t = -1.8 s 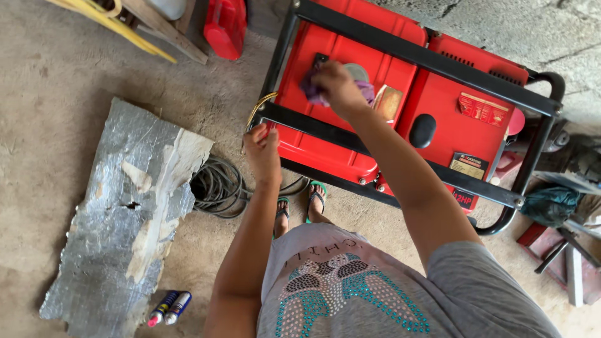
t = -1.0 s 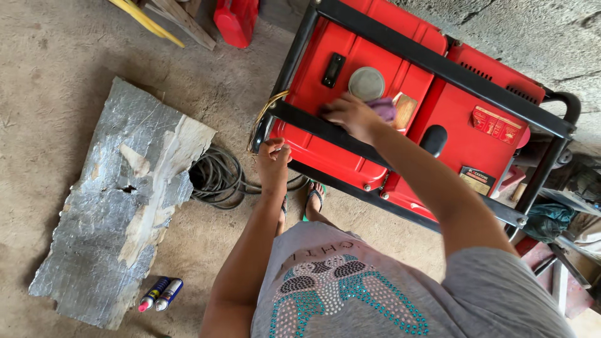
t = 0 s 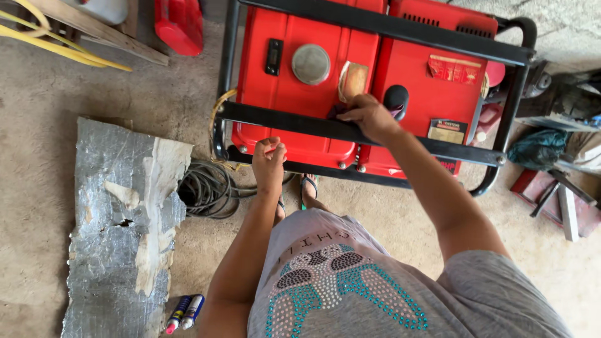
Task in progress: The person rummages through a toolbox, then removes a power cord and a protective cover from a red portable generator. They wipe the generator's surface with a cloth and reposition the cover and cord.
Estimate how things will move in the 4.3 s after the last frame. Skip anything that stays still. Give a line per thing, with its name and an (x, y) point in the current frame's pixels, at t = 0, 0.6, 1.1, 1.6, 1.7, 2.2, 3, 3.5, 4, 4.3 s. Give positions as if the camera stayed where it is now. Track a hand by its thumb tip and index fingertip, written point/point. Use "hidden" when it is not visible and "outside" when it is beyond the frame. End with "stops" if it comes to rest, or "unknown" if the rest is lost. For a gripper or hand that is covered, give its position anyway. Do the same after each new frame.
purple cloth: (342, 111) (338, 143) (370, 178) (358, 181) (353, 158) (344, 165) (335, 163) (360, 197) (348, 174) (333, 177)
left hand: (282, 144)/(277, 140) (269, 152)/(263, 146) (289, 163)/(284, 156) (273, 185)/(269, 178) (270, 187)/(266, 179) (283, 180)/(287, 158) (258, 198)/(244, 184) (242, 172)/(212, 155) (251, 177)/(224, 159) (246, 177)/(218, 160)
right hand: (354, 119)/(341, 117) (300, 158)/(289, 141) (353, 155)/(362, 137) (345, 172)/(353, 153) (340, 174)/(349, 157) (347, 178)/(337, 162) (340, 184)/(333, 162) (353, 183)/(347, 160) (341, 191)/(345, 162) (333, 177)/(332, 159)

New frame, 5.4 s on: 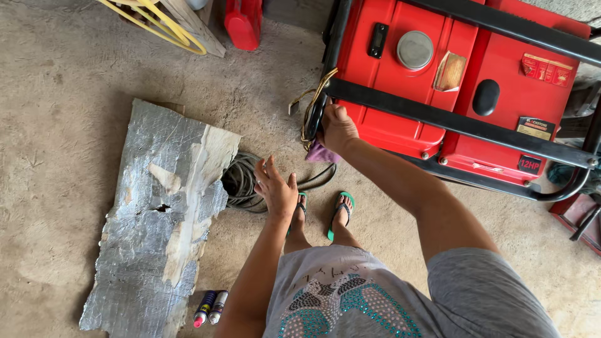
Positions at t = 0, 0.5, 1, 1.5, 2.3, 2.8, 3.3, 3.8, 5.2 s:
purple cloth: (322, 152) (319, 142) (314, 153) (333, 138) (317, 111) (311, 125) (315, 125) (325, 139) (338, 38)
left hand: (294, 176)/(269, 157) (300, 183)/(278, 162) (296, 185)/(275, 165) (304, 184)/(283, 162) (304, 184)/(281, 164) (297, 181)/(276, 160) (299, 174)/(280, 151) (309, 140)/(286, 117) (326, 105)/(309, 86)
right hand: (330, 136)/(326, 123) (325, 143)/(322, 122) (323, 142)/(323, 122) (334, 157)/(328, 140) (313, 118)/(330, 101) (308, 117)/(327, 107) (320, 123)/(319, 108) (336, 134)/(327, 120) (351, 26)/(325, 37)

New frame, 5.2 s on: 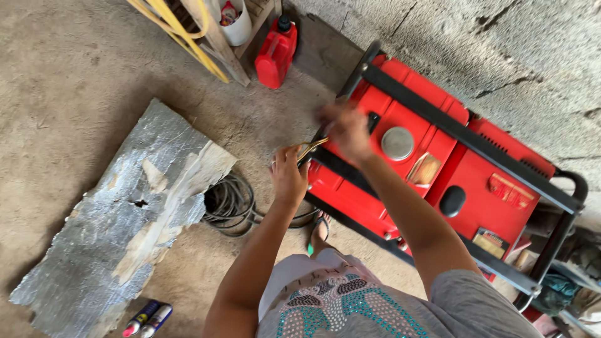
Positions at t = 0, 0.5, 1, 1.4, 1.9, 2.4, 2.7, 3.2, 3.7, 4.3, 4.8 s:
purple cloth: (331, 117) (340, 102) (347, 89) (353, 80) (341, 155) (327, 155) (422, 221) (363, 177) (491, 262) (438, 226) (521, 284)
left hand: (309, 166)/(299, 146) (302, 155)/(303, 153) (303, 157)/(303, 153) (305, 156)/(304, 152) (305, 154)/(303, 149) (314, 158)/(310, 142) (335, 175)/(336, 162) (354, 214)/(363, 205) (411, 227)/(420, 219) (448, 240)/(457, 232) (447, 236)/(457, 230)
right hand: (344, 112)/(320, 113) (340, 95)/(335, 93) (308, 142)/(305, 144) (352, 94)/(339, 85) (342, 156)/(342, 142) (327, 180)/(329, 155) (423, 236)/(427, 210) (347, 193)/(361, 175) (486, 273)/(502, 255) (439, 235)/(441, 218) (517, 301)/(529, 284)

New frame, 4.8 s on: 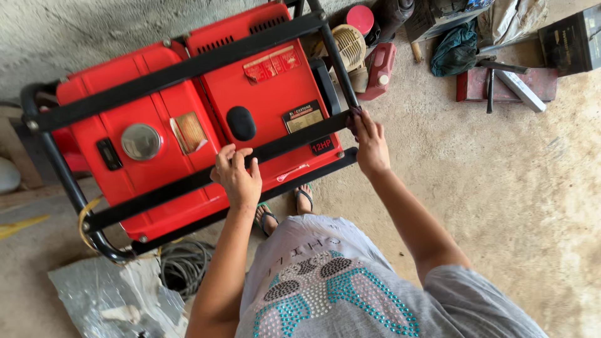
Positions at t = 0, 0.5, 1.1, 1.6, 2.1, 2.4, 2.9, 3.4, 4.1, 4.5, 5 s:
purple cloth: (354, 119) (345, 124) (297, 158) (261, 175) (242, 175) (247, 174) (248, 197) (297, 180) (326, 166) (349, 144) (343, 158)
left hand: (255, 161)/(250, 151) (245, 162)/(239, 152) (211, 198)/(202, 192) (222, 198)/(213, 191) (214, 201)/(205, 195) (214, 205)/(205, 199) (214, 207)/(206, 200) (225, 203)/(217, 194) (256, 194)/(252, 185) (270, 193)/(268, 184) (303, 190)/(304, 178)
right hand: (365, 133)/(358, 114) (347, 148)/(349, 124) (285, 179)/(277, 157) (251, 195)/(247, 179) (248, 193)/(238, 174) (252, 194)/(246, 173) (254, 205)/(244, 188) (313, 191)/(294, 182) (333, 179)/(323, 164) (353, 175)/(348, 147) (341, 169)/(340, 158)

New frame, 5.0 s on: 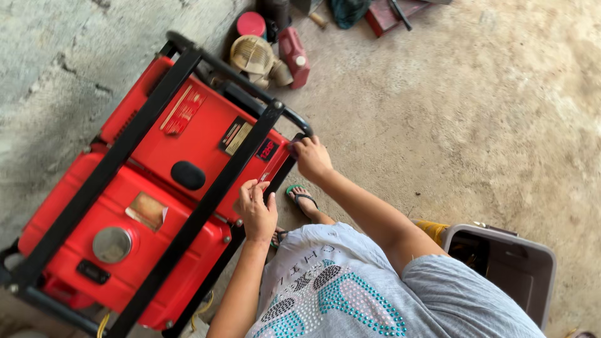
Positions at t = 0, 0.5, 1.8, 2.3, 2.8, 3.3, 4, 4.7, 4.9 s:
purple cloth: (296, 146) (289, 152) (292, 160) (290, 160) (226, 157) (218, 148) (188, 123) (59, 205) (67, 199)
left hand: (274, 195)/(267, 184) (282, 194)/(257, 171) (284, 198)/(257, 175) (283, 197)/(256, 174) (245, 220)/(210, 208) (218, 207)/(181, 202) (180, 185)/(144, 186) (154, 218)/(120, 230) (156, 224)/(124, 240)
right hand: (300, 157)/(294, 148) (299, 162)/(290, 144) (303, 171)/(294, 154) (300, 172)/(293, 156) (245, 168)/(233, 150) (216, 136)/(209, 131) (197, 119)/(179, 122) (75, 203)/(66, 208) (87, 207)/(87, 204)

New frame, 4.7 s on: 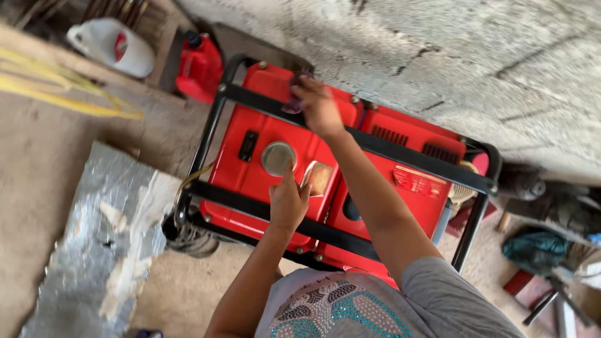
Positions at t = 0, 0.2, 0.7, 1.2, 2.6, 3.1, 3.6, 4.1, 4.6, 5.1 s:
purple cloth: (298, 92) (300, 89) (271, 67) (261, 133) (162, 260) (148, 255) (70, 237) (115, 234) (164, 243) (162, 241)
silver foil protective cover: (103, 249) (103, 249) (103, 249) (103, 249) (103, 249) (103, 249) (68, 275) (78, 258) (86, 242) (79, 236)
coiled black power cord: (191, 237) (191, 237) (191, 237) (191, 237) (191, 237) (191, 237) (191, 237) (191, 237) (171, 221) (166, 219)
left hand: (309, 187)/(291, 160) (303, 190)/(282, 165) (286, 197)/(259, 178) (225, 224)/(190, 207) (101, 324)/(114, 321) (102, 306)/(114, 303) (63, 302)/(79, 289) (86, 275)/(89, 266) (104, 260)/(115, 249) (92, 261)/(95, 254)
right hand: (303, 105)/(296, 98) (297, 108)/(297, 104) (283, 83)/(269, 79) (279, 135)/(264, 130) (159, 247)/(157, 246) (148, 244)/(142, 247) (74, 229)/(69, 233) (111, 221)/(110, 225) (165, 234)/(164, 222) (159, 233)/(159, 221)

